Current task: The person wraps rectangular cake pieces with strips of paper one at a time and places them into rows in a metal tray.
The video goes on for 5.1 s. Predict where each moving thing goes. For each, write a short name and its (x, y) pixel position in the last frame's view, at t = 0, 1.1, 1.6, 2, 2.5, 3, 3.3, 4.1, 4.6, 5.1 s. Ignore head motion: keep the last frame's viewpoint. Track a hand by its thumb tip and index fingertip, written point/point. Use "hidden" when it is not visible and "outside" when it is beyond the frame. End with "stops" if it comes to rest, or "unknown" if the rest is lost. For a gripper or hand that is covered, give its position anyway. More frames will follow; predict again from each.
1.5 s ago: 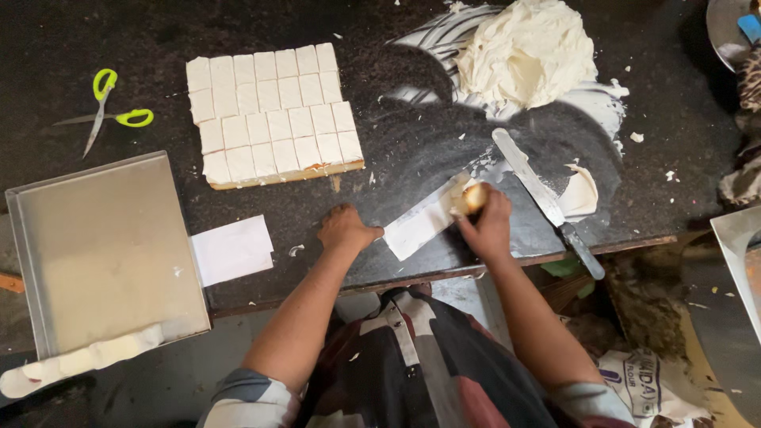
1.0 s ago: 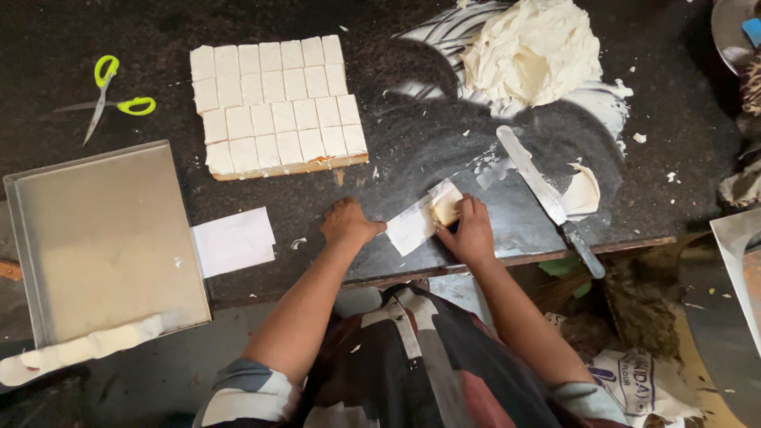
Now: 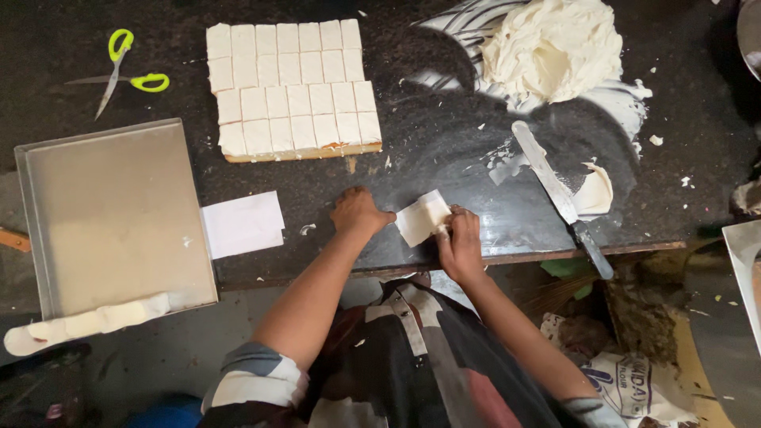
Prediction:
cream-topped cake piece: (430, 216) (423, 224) (344, 239) (164, 301) (112, 323) (91, 332) (88, 322) (135, 312) (153, 311) (135, 315)
white paper strip: (421, 219) (417, 219) (360, 232) (205, 284) (180, 306) (166, 312) (162, 300) (160, 310) (167, 311) (142, 316)
left hand: (394, 219)/(360, 191) (391, 246)/(390, 234) (332, 278)/(297, 239) (186, 345)/(156, 344) (142, 342)/(142, 331) (136, 348)/(140, 338) (80, 356)/(41, 329) (124, 335)/(126, 287) (116, 333)/(135, 287) (84, 337)/(57, 281)
right hand: (439, 231)/(448, 217) (429, 233)/(437, 210) (363, 250)/(358, 201) (215, 299)/(195, 256) (191, 311)/(152, 276) (179, 326)/(131, 281) (188, 313)/(176, 253) (168, 351)/(195, 281) (176, 322)/(165, 277) (135, 305)/(157, 255)

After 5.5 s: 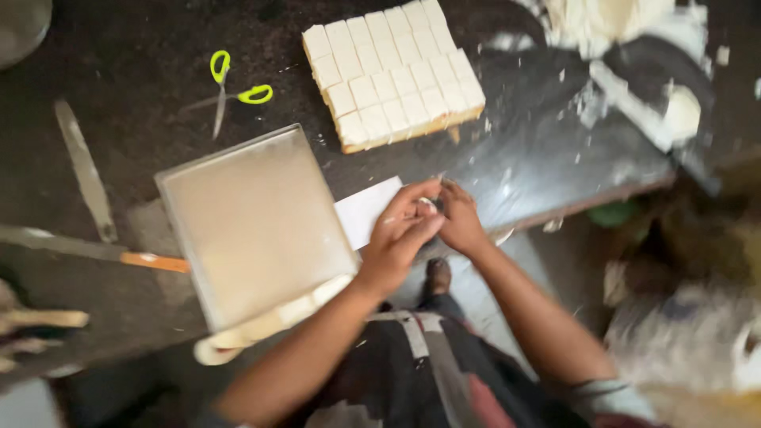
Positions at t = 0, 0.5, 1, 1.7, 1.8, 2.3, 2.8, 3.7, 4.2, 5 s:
white paper strip: hidden (364, 214) (372, 204) (370, 207) (369, 205) (371, 200) (379, 207) (472, 191) (494, 190) (502, 169)
black-handled palette knife: (650, 125) (650, 125) (650, 125) (650, 125) (650, 125) (650, 125) (650, 125) (650, 125) (692, 105) outside
left hand: (425, 211)/(419, 178) (380, 263)/(349, 239) (356, 245)/(327, 218) (332, 243)/(313, 211) (337, 241)/(315, 210) (365, 206)/(355, 157) (352, 207)/(362, 180) (429, 195)/(434, 158) (467, 194)/(455, 187) (492, 191)/(483, 187)
right hand: (425, 206)/(429, 176) (395, 209)/(389, 204) (390, 194)/(379, 178) (387, 190)/(377, 178) (386, 185)/(372, 171) (383, 183)/(372, 173) (394, 187)/(394, 183) (541, 181)/(545, 178) (664, 134)/(672, 111) outside/(756, 166)

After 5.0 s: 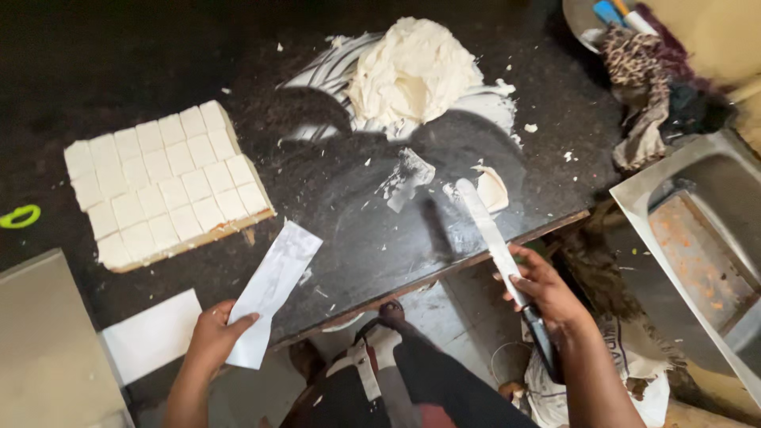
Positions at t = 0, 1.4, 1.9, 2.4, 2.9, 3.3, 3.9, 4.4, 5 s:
white paper strip: (272, 289) (132, 347) (227, 337) (361, 252) (365, 235) (354, 243) (310, 247) (286, 254) (310, 244)
black-handled palette knife: (507, 269) (349, 275) (477, 233) (485, 241) (491, 252) (444, 243) (383, 249) (323, 299) (392, 248)
left hand: (255, 318)/(253, 311) (166, 363)/(171, 347) (239, 344)/(246, 332) (341, 259)/(334, 253) (336, 253)/(316, 247) (334, 265)/(324, 258) (309, 301)/(311, 288) (301, 313)/(306, 292) (308, 310)/(312, 294)
right hand: (510, 278)/(504, 257) (374, 297)/(373, 297) (487, 267)/(487, 249) (492, 278)/(491, 250) (510, 276)/(501, 264) (448, 269)/(444, 252) (398, 274)/(396, 250) (342, 326)/(338, 304) (409, 272)/(406, 252)

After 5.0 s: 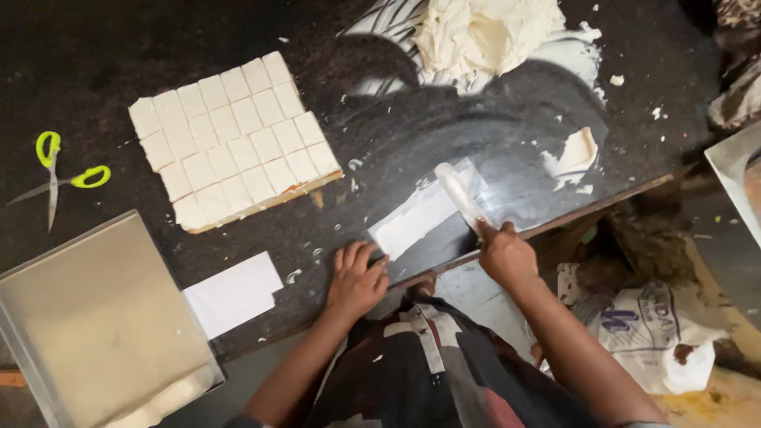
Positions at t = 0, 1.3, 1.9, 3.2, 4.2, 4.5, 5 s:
white paper strip: (423, 212) (398, 205) (398, 205) (409, 221) (396, 229) (386, 234) (384, 240)
black-handled palette knife: (473, 216) (553, 178) stops
cream-topped cake piece: (323, 159) (333, 160) (433, 163) (454, 188) (431, 205) (413, 218) (405, 226)
left hand: (383, 274)/(386, 258) (376, 252)/(367, 230) stops
right hand: (485, 242)/(480, 221) (342, 183)/(341, 127) (439, 171)/(472, 120) (445, 205)/(470, 180) (434, 216)/(449, 199) (404, 234)/(431, 193) (407, 244)/(428, 217)

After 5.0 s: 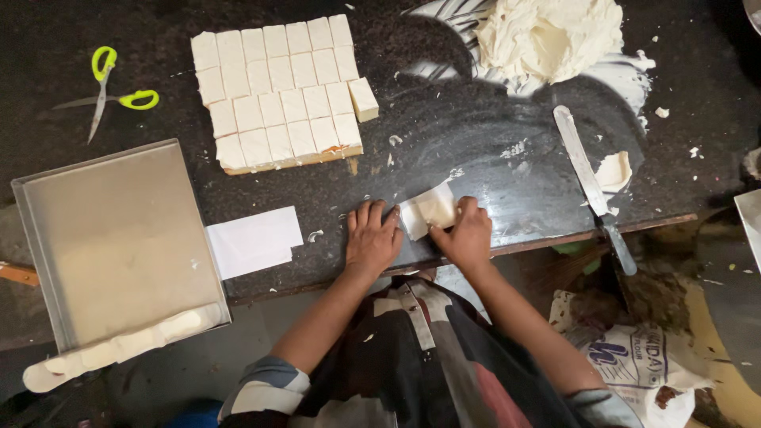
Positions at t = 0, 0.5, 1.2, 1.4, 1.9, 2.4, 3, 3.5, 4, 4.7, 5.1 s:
white paper strip: (426, 212) (405, 219) (164, 310) outside (22, 328) (31, 350) (24, 356) (8, 363) (0, 366) outside (14, 364)
cream-topped cake piece: (435, 209) (410, 218) (220, 274) (84, 294) (84, 296) (79, 327) (64, 336) (41, 346) (23, 353) outside (8, 366)
left hand: (397, 229)/(396, 207) (360, 230)/(356, 211) (198, 302)/(150, 284) (78, 333)/outside (24, 346)/outside outside (36, 395)/outside outside outside outside (156, 310)/(169, 319)
right hand: (433, 228)/(458, 205) (418, 241)/(428, 210) (230, 298)/(187, 232) (132, 294)/(85, 234) (79, 321)/(34, 280) (65, 340)/(17, 320) (31, 348)/(6, 330) (17, 385)/(1, 371) (23, 377)/(21, 365) (64, 300)/(50, 302) (368, 223)/(391, 185)

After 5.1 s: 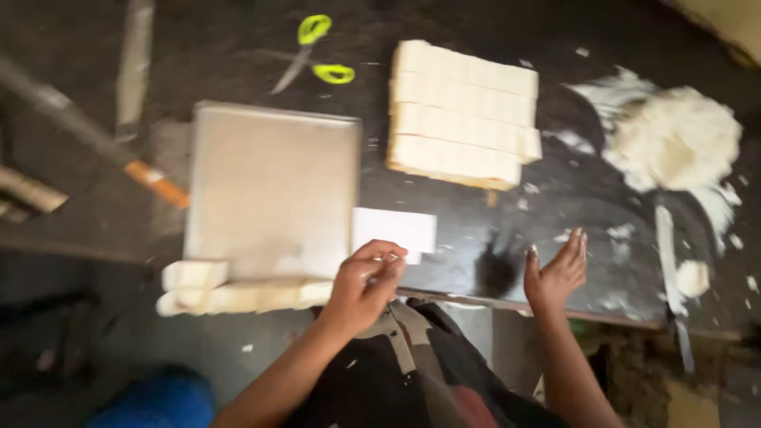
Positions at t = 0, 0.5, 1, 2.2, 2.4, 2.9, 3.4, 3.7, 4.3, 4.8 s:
white paper strip: hidden hidden (372, 222) (389, 212) (396, 219) (414, 222) (400, 224) (403, 227) (437, 233) (559, 268)
left hand: (405, 270)/(404, 281) (469, 257)/(477, 249) (393, 300)/(383, 270) (392, 221)/(380, 192) (382, 221)/(383, 204) (383, 225)/(383, 223) (374, 232)/(382, 223) (373, 234)/(378, 225) (371, 228)/(375, 224) (541, 278)/(551, 247)
right hand: (522, 250)/(563, 225) (487, 288)/(495, 239) (407, 238)/(399, 208) (396, 222)/(400, 224) (399, 215)/(404, 221) (428, 219)/(429, 216) (418, 223)/(425, 212) (423, 219)/(429, 213) (491, 234)/(501, 225) (581, 277)/(592, 263)

